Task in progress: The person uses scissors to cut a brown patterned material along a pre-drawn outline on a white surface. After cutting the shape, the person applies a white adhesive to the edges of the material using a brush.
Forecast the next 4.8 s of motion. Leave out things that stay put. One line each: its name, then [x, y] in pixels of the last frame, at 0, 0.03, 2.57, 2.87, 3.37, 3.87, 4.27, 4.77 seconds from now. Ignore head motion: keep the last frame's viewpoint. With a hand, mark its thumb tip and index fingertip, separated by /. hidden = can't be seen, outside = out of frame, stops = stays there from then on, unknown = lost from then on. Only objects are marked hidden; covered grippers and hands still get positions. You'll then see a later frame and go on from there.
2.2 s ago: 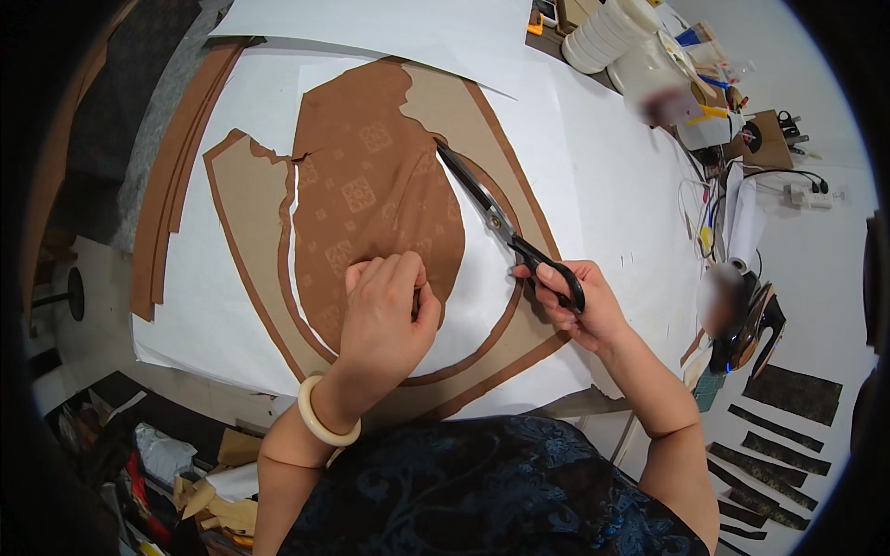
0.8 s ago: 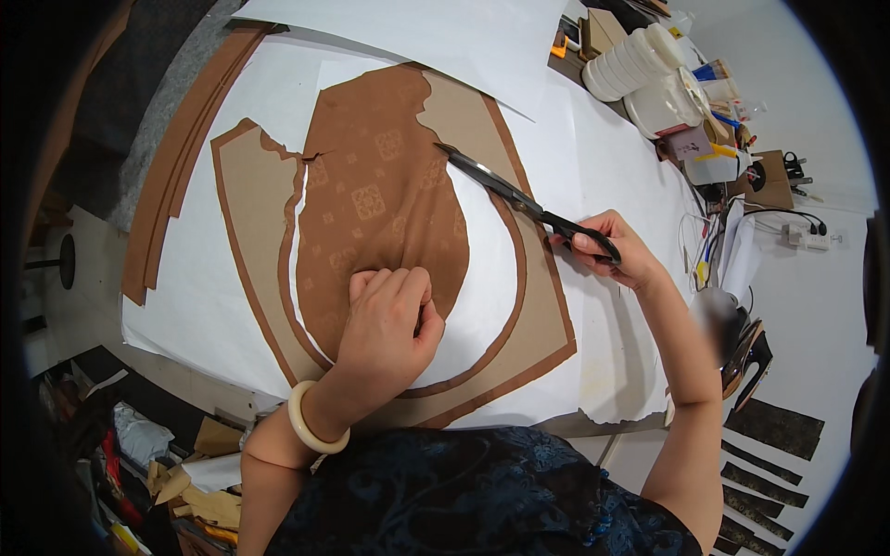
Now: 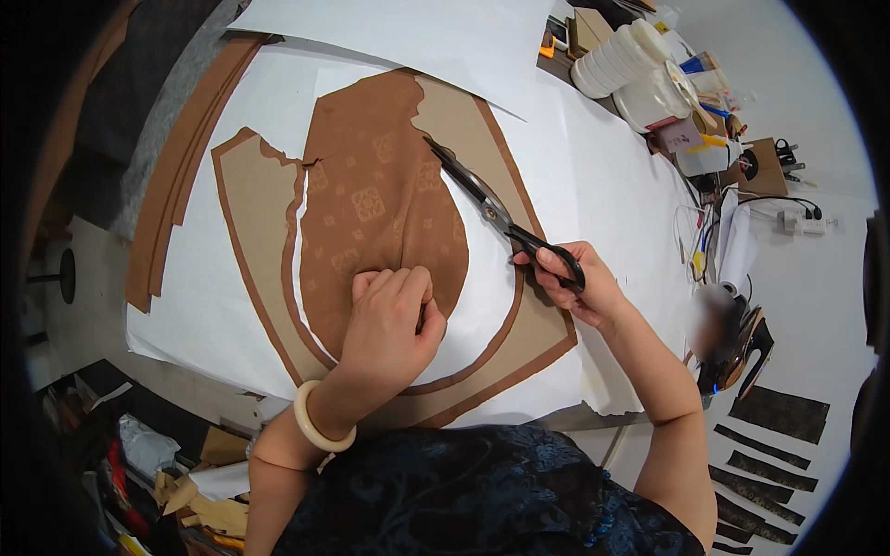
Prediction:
black tailor scissors: [501, 218] [499, 219] [485, 211] [484, 207] [485, 205] [470, 213] [457, 214] [433, 213]
brown patterned fabric piece: [382, 206] [382, 206] hidden [379, 206] [381, 205] [382, 212] [392, 239] [382, 237]
tan cardboard cutout with brown fabric edging: [540, 322] [540, 322] [540, 322] [540, 322] [540, 322] [540, 322] [540, 322] [400, 406]
right hand: [536, 248]/[519, 264] [534, 250]/[516, 267] [516, 239]/[496, 258] [517, 240]/[501, 257] [519, 238]/[505, 252] [495, 244]/[484, 265] [476, 241]/[473, 272] [441, 241]/[439, 277]

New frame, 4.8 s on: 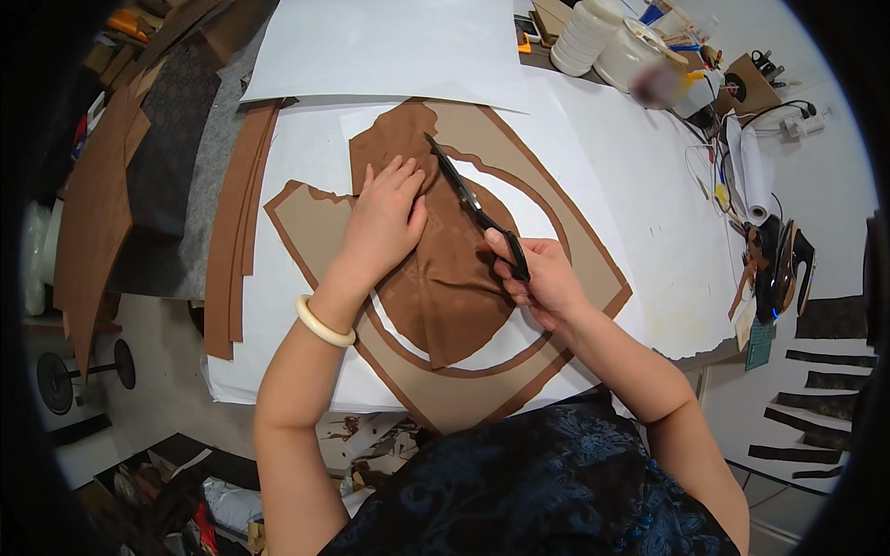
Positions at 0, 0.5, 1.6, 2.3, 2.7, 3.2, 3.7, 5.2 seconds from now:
black tailor scissors: [476, 210] [465, 213] [557, 329] [730, 236] [679, 244] [601, 304] [576, 328] [552, 355]
brown patterned fabric piece: [435, 247] [438, 246] [424, 236] [507, 260] [542, 280] [545, 307] [551, 303] [556, 303]
tan cardboard cutout with brown fabric edging: [487, 391] [480, 392] [517, 363] [678, 295] [679, 242] [662, 219] stops
white backing paper sheet: [521, 215] [521, 215] [521, 215] [641, 300] [620, 215] [569, 207] stops
left hand: [419, 201]/[420, 173] [416, 201]/[421, 177] [335, 221]/[326, 191] [521, 410]/[522, 397] [489, 329]/[487, 324] [507, 332]/[495, 318] [496, 323]/[497, 312] [496, 325]/[497, 310]
right hand: [489, 231]/[495, 262] [473, 236]/[473, 264] [526, 398]/[559, 390] [697, 280]/[709, 278] [670, 295]/[679, 282] [636, 351]/[624, 338] [613, 364]/[599, 362] [579, 394]/[560, 393]

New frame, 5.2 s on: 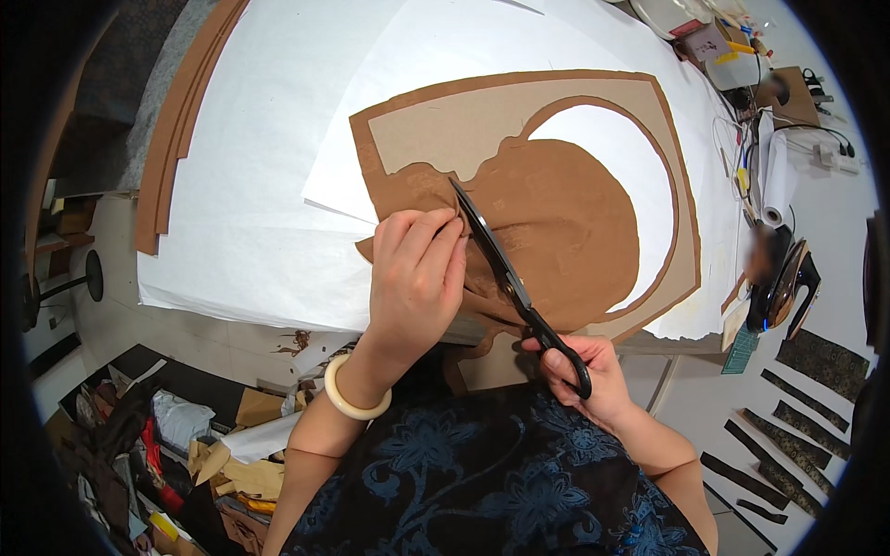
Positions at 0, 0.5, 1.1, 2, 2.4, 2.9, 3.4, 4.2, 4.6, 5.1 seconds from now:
black tailor scissors: [519, 293] [552, 260] [558, 241] [553, 226] [541, 241] [532, 242] [541, 208] [541, 169] [536, 154] [526, 152]
brown patterned fabric piece: [535, 234] [529, 239] [527, 239] [523, 240] stops
left hand: [454, 241]/[458, 222] [455, 244]/[456, 226] [458, 248]/[455, 227] [460, 248]/[459, 230] [461, 250]/[458, 231] [462, 252]/[457, 231] [460, 252]/[460, 233] [465, 253]/[459, 240] stops
right hand: [544, 351]/[521, 343] [587, 312]/[573, 305] [602, 293]/[591, 284] [604, 275]/[591, 259] [593, 291]/[577, 287] [585, 288]/[566, 288] [598, 254]/[586, 242] [610, 201]/[595, 186] [613, 183]/[592, 164] [603, 178]/[581, 162]

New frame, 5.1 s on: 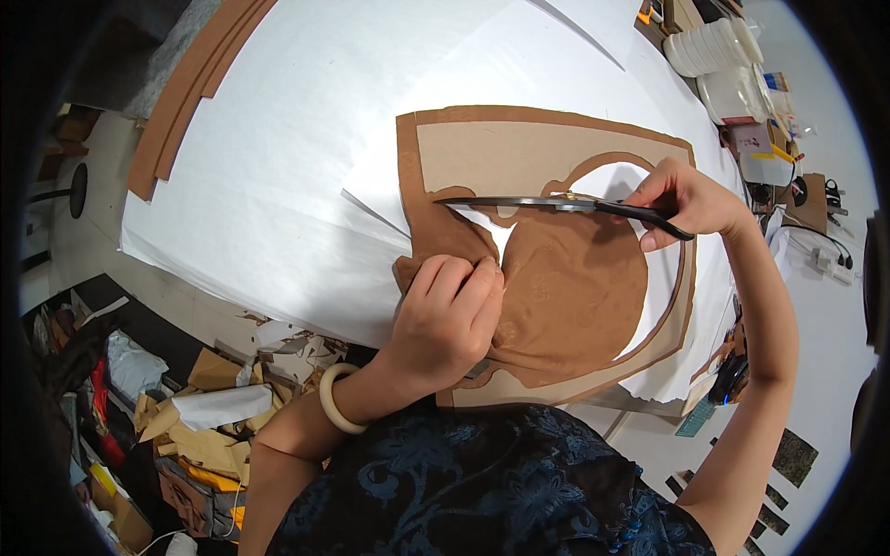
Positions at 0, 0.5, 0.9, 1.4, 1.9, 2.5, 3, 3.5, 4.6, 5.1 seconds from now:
black tailor scissors: [573, 203] [553, 200] [535, 200] [536, 191] [719, 250] [712, 284] [718, 289] stops
brown patterned fabric piece: [548, 285] [546, 284] [545, 290] [553, 290] outside outside stops
tan cardboard cutout with brown fabric edging: [687, 260] [687, 260] [687, 260] [687, 260] [706, 268] [680, 278] [679, 237] [677, 242] [678, 223] [693, 213]
white backing paper sheet: [605, 179] [605, 179] [605, 179] [605, 179] [605, 179] [605, 179] [629, 234] [620, 231] [592, 213] [599, 200]
left hand: [488, 292]/[495, 270] [486, 294]/[493, 271] [485, 293]/[492, 270] [493, 284]/[495, 275] outside/[153, 0] [527, 161]/[546, 109] [507, 108]/[503, 61] [526, 96]/[501, 71] [549, 31]/[544, 25] [600, 32]/[598, 8]
right hand: [636, 249]/[618, 225] [624, 246]/[611, 225] [600, 238]/[594, 225] [606, 249]/[597, 228] [697, 300]/[693, 285] [709, 315]/[715, 304] [693, 218]/[689, 203] [689, 215]/[690, 203] [693, 212]/[691, 195] [697, 224]/[696, 202]

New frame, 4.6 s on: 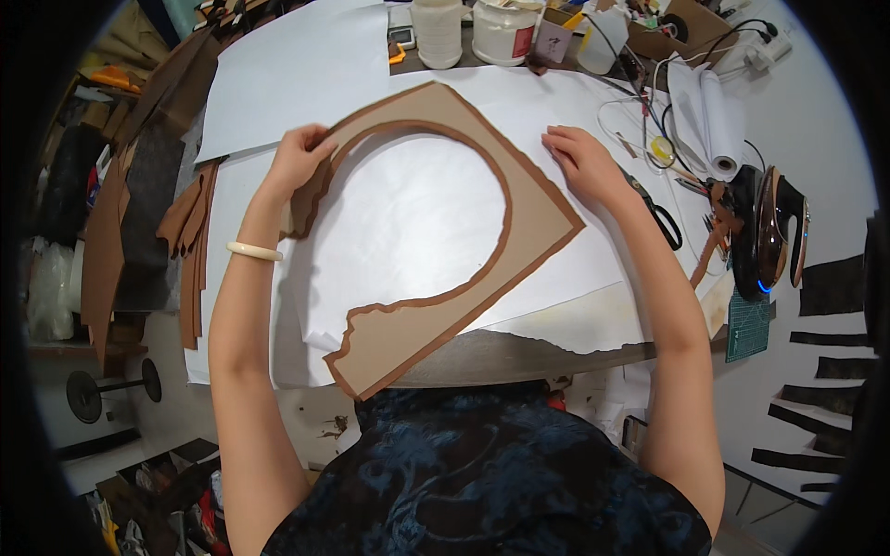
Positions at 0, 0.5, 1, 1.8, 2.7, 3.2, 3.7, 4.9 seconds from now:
tan cardboard cutout with brown fabric edging: [519, 178] [527, 159] [539, 153] stops
wooden-handled glue brush: [523, 6] [523, 6] [523, 6] outside outside [421, 304] [391, 366] [386, 362]
white backing paper sheet: [438, 229] [441, 217] [437, 203] stops
left hand: [335, 142]/[335, 138] [358, 113]/[351, 96] [348, 369]/[329, 279] [326, 317]/[337, 303] [375, 310]/[365, 313] [384, 309]/[381, 280] [388, 307]/[376, 277] [388, 305]/[371, 273]
right hand: [557, 152]/[546, 139] [571, 158]/[552, 142] [550, 16]/outside outside outside [455, 293]/[464, 281] [390, 376]/[398, 374] [387, 368]/[397, 374]

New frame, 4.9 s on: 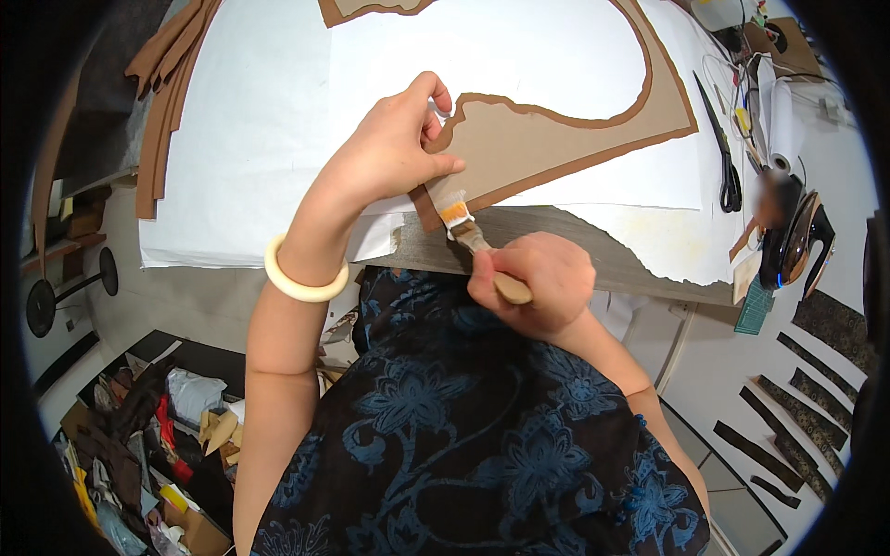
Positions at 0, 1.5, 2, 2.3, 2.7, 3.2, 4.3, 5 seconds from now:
wooden-handled glue brush: [474, 240] [527, 207] [565, 201] [582, 189] [772, 51] hidden hidden hidden
left hand: [455, 164]/[442, 117] [455, 165]/[441, 122] [448, 166]/[457, 152] [452, 166]/[481, 148] [451, 171]/[471, 152] [459, 173]/[481, 152] stops
right hand: [471, 249]/[491, 259] [523, 214]/[544, 229] [555, 193]/[574, 211] [573, 183]/[589, 205] [771, 47]/[769, 61] unknown

